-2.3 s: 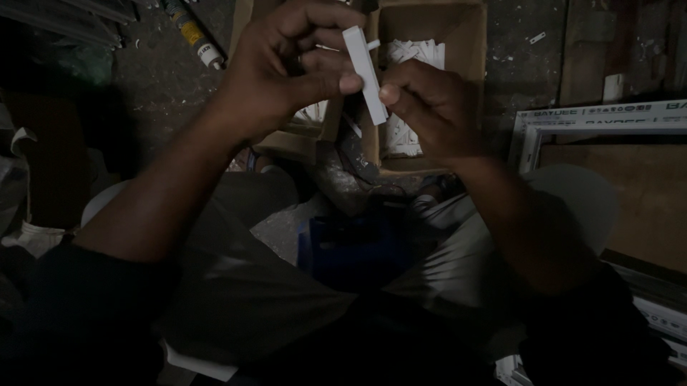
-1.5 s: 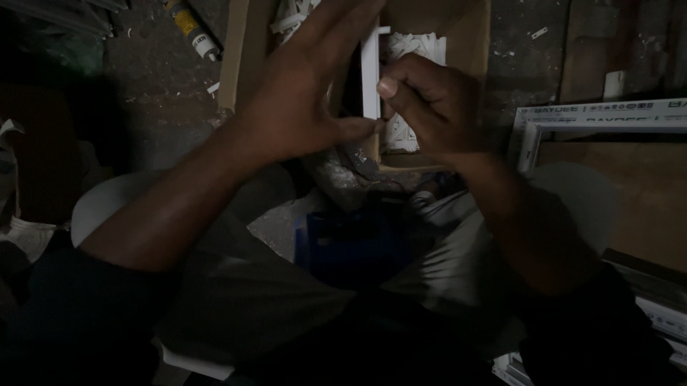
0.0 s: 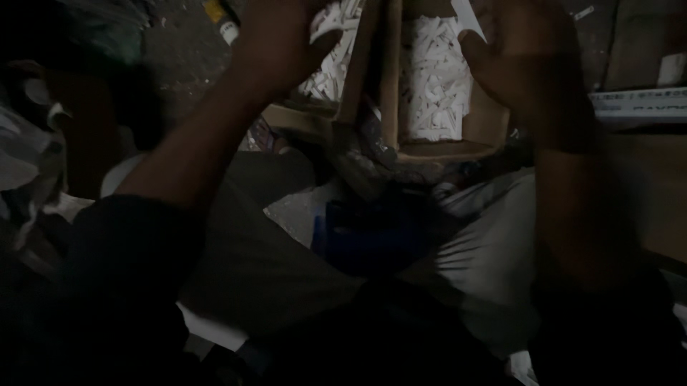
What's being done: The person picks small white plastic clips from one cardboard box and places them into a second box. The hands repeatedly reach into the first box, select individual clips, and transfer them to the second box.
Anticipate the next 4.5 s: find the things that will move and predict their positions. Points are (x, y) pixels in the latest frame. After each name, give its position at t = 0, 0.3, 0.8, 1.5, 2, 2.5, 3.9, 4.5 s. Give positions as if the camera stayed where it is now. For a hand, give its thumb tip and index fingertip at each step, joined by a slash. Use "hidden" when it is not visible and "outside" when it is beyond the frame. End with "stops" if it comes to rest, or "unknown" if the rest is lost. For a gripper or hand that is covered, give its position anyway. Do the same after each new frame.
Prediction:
white plastic clip: (467, 16) (491, 5) hidden hidden hidden hidden hidden hidden
white plastic clip: hidden hidden hidden outside outside (372, 7) (378, 31) outside
left hand: (337, 37)/(332, 2) (298, 40)/(301, 26) outside outside outside outside (379, 43)/(365, 37) (373, 57)/(372, 37)
right hand: (465, 38)/(482, 6) (480, 24)/outside (448, 12)/outside outside (443, 2)/outside (396, 50)/(387, 40) (384, 61)/(393, 64) (416, 30)/(417, 39)

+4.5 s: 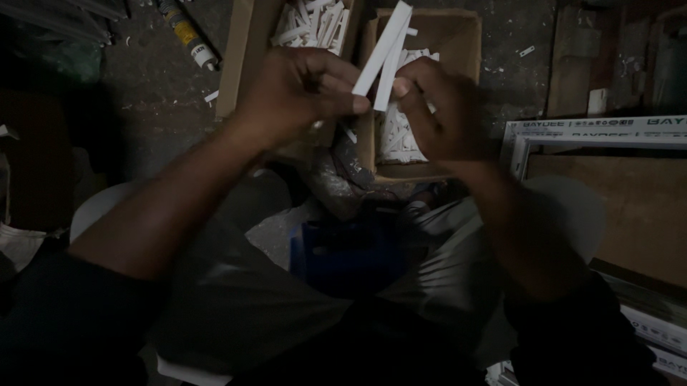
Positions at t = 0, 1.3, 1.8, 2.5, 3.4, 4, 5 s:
white plastic clip: hidden hidden hidden (343, 4) (367, 91) (367, 104) (389, 69)
right hand: (400, 83)/(399, 89) (439, 83)/(454, 48) (426, 85)/(437, 58) (411, 77)/(413, 79) (373, 99)/(386, 106) (369, 104)/(384, 110) (390, 87)/(393, 110)

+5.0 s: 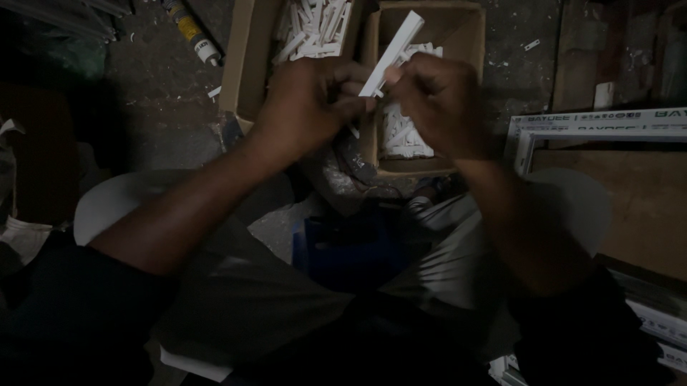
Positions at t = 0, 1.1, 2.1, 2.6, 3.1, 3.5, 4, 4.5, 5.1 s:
white plastic clip: (391, 56) (400, 53) (400, 56) (401, 59) (400, 61) (401, 62) (394, 78) (378, 94) (374, 103)
left hand: (369, 103)/(374, 82) (357, 88)/(364, 51) (363, 95)/(365, 62) (369, 100)/(371, 64) (374, 99)/(374, 64) (380, 107)/(377, 69) (373, 104)/(371, 101) (370, 83)/(370, 81) (366, 99)/(357, 92)
right hand: (392, 74)/(395, 98) (428, 49)/(427, 29) (430, 41)/(432, 22) (435, 43)/(432, 21) (433, 47)/(430, 22) (434, 43)/(429, 21) (415, 50)/(406, 31) (398, 66)/(391, 51) (382, 81)/(379, 58)

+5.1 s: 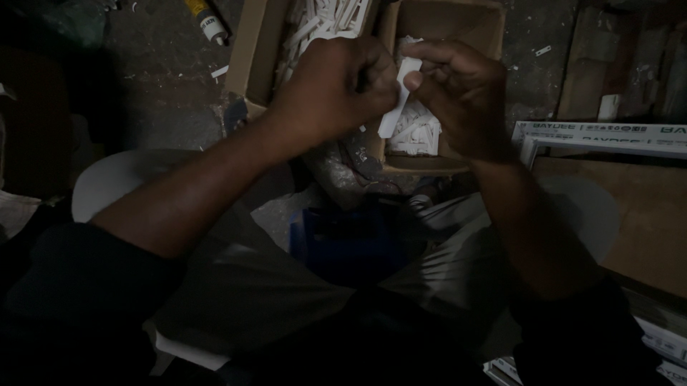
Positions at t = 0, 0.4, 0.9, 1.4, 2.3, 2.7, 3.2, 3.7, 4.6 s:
white plastic clip: (399, 98) (404, 89) (399, 69) (400, 68) (412, 46) (404, 48) (413, 62) (396, 73) (389, 43)
left hand: (392, 93)/(383, 85) (402, 88)/(401, 54) (399, 69)/(389, 34) (397, 73)/(393, 43) (383, 56)/(393, 16) (361, 52)/(364, 28) (376, 88)/(366, 71) (352, 95)/(359, 66) (383, 65)/(382, 46)
right hand: (410, 75)/(408, 51) (422, 70)/(436, 46) (415, 73)/(425, 53) (401, 87)/(417, 59) (451, 53)/(443, 39) (429, 64)/(430, 39) (441, 58)/(434, 36) (419, 69)/(417, 57) (407, 81)/(398, 76)

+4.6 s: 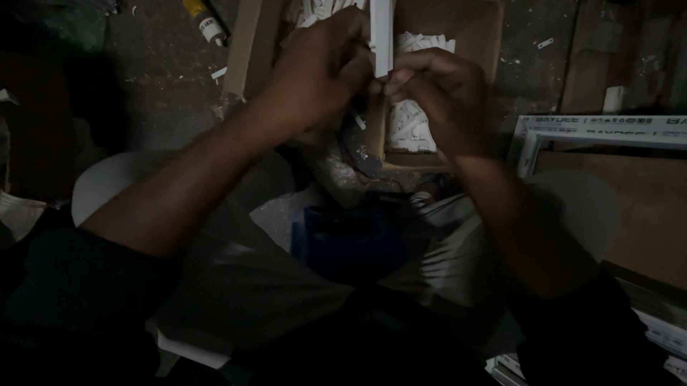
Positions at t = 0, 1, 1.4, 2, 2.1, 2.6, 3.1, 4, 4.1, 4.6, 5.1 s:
white plastic clip: (382, 35) (478, 36) (418, 55) hidden hidden hidden hidden hidden hidden hidden hidden
white plastic clip: hidden hidden hidden hidden hidden hidden outside (391, 25) (383, 23) (371, 41) (378, 66)
left hand: (376, 58)/(375, 38) (336, 10)/(346, 11) (381, 72)/(390, 63) (305, 25)/(298, 18) (304, 22)/(296, 16) (307, 26)/(301, 26) outside (359, 27)/(358, 7) (358, 23)/(359, 4) (353, 22)/outside (368, 36)/(386, 4)
right hand: (401, 74)/(393, 69) (483, 51)/(491, 55) (468, 34)/(465, 24) (486, 52)/(515, 15) (478, 56)/(497, 24) (445, 55)/(462, 23) (446, 55)/(453, 30) (438, 42)/(430, 27) (425, 50)/(415, 35) (385, 86)/(391, 54) (396, 73)/(383, 67)

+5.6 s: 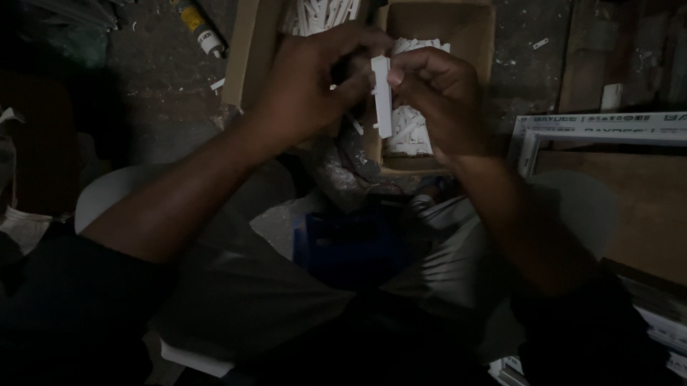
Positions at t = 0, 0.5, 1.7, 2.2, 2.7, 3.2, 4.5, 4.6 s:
white plastic clip: (382, 96) (383, 99) (395, 88) (387, 74) (391, 73) (371, 92) (366, 71) (366, 65)
left hand: (374, 78)/(385, 43) (380, 79)/(383, 51) (390, 121)/(386, 62) (379, 104)/(374, 49) (384, 101)/(389, 53) (382, 98)/(368, 83) (363, 51)/outside (358, 38)/outside
right hand: (392, 72)/(385, 69) (397, 76)/(394, 58) (413, 63)/(426, 51) (406, 60)/(413, 43) (410, 62)/(420, 43) (385, 85)/(402, 69) (412, 69)/(415, 61) (418, 67)/(422, 58)

